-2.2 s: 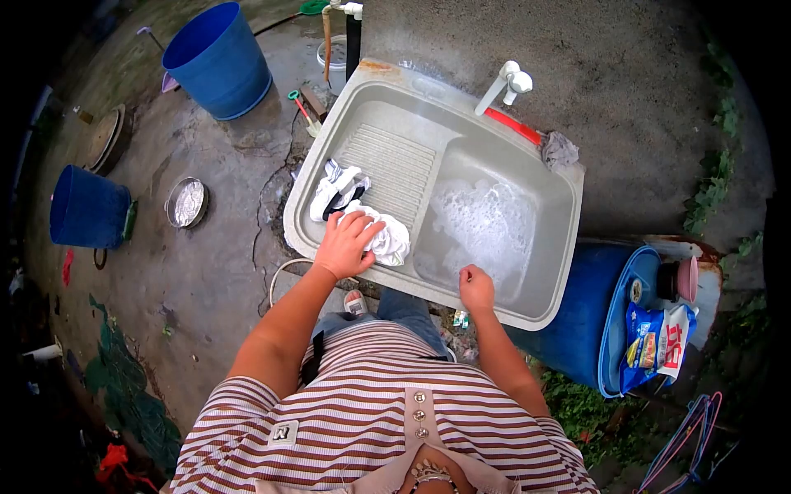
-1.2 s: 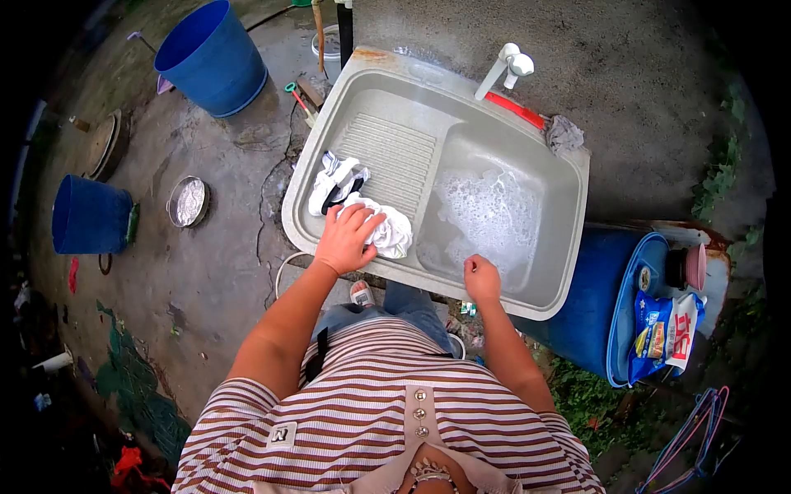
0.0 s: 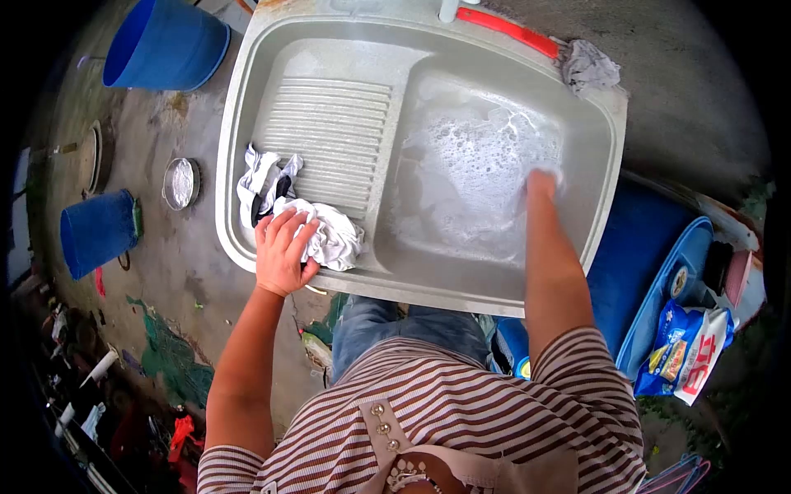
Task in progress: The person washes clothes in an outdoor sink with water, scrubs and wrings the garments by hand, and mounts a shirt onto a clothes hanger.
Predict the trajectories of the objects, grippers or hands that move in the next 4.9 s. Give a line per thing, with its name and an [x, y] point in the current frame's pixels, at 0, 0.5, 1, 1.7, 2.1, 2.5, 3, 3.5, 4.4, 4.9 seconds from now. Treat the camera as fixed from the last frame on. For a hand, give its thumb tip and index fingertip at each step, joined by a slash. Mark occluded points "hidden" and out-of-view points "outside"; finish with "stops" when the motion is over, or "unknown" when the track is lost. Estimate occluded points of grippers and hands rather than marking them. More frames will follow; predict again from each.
left hand: [310, 255]/[315, 222] [309, 256]/[315, 222] [310, 255]/[315, 222] [309, 256]/[314, 225] [309, 258]/[313, 224] [309, 256]/[314, 223] [309, 255]/[315, 223] [308, 257]/[312, 224] [316, 263]/[313, 224] [330, 292]/[319, 222]
right hand: [527, 169]/[532, 174] [406, 201]/[404, 190] [515, 141]/[523, 139] [514, 224]/[519, 218] [490, 214]/[491, 207] [483, 167]/[481, 160] [480, 173]/[481, 168] [487, 223]/[491, 217] [483, 262]/[484, 257] [482, 260]/[484, 258]

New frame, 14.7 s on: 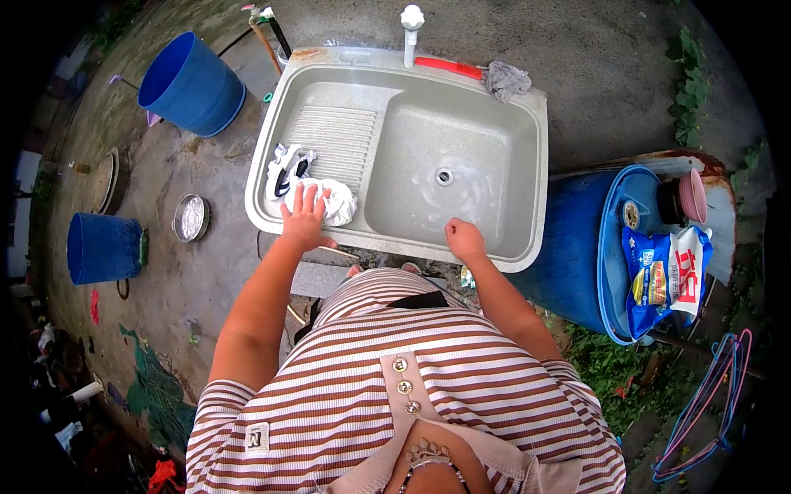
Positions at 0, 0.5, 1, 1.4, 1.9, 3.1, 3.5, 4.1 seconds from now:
right hand: [449, 227]/[450, 229] [448, 227]/[450, 229] [448, 226]/[451, 229] [448, 226]/[451, 229] [448, 227]/[450, 229] [448, 227]/[450, 229] [448, 229]/[451, 230] [426, 30]/[436, 28]

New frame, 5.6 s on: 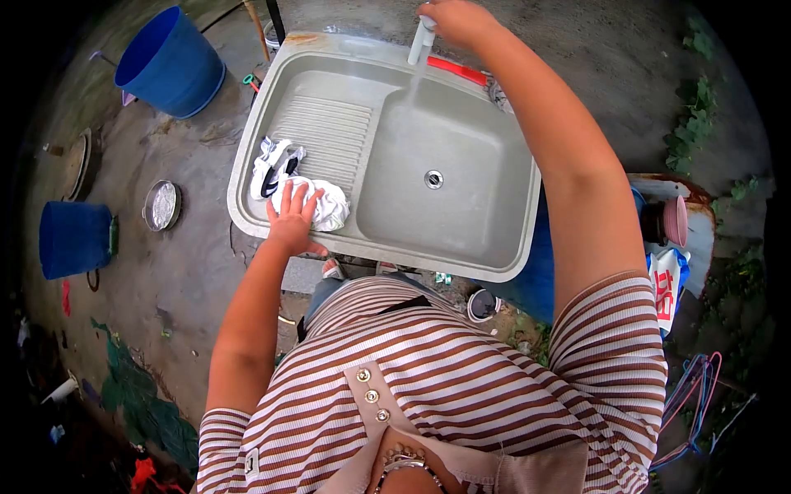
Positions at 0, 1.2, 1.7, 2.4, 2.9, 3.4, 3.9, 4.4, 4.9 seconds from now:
right hand: [433, 28]/[436, 23] [446, 236]/[447, 237] stops

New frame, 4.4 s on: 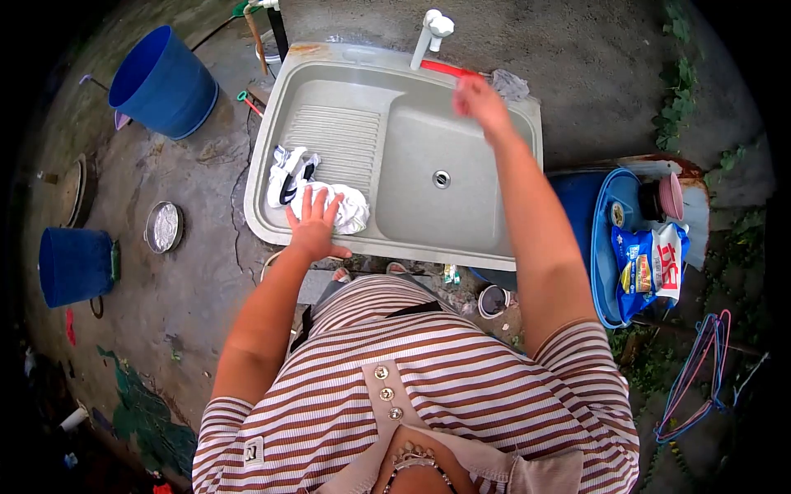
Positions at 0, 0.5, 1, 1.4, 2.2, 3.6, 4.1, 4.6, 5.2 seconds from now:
white garment with black trim: [292, 173] [292, 173] [292, 173] [292, 173] [292, 173] [385, 182] [448, 192] [437, 189] [435, 192]
right hand: [457, 86]/[457, 90] [423, 26]/[448, 25] [432, 32]/[447, 19] [447, 44]/[450, 34] [437, 199]/[444, 184] [435, 205]/[441, 184] [491, 184]/[489, 191] [458, 184]/[479, 179] [442, 176]/[442, 184]

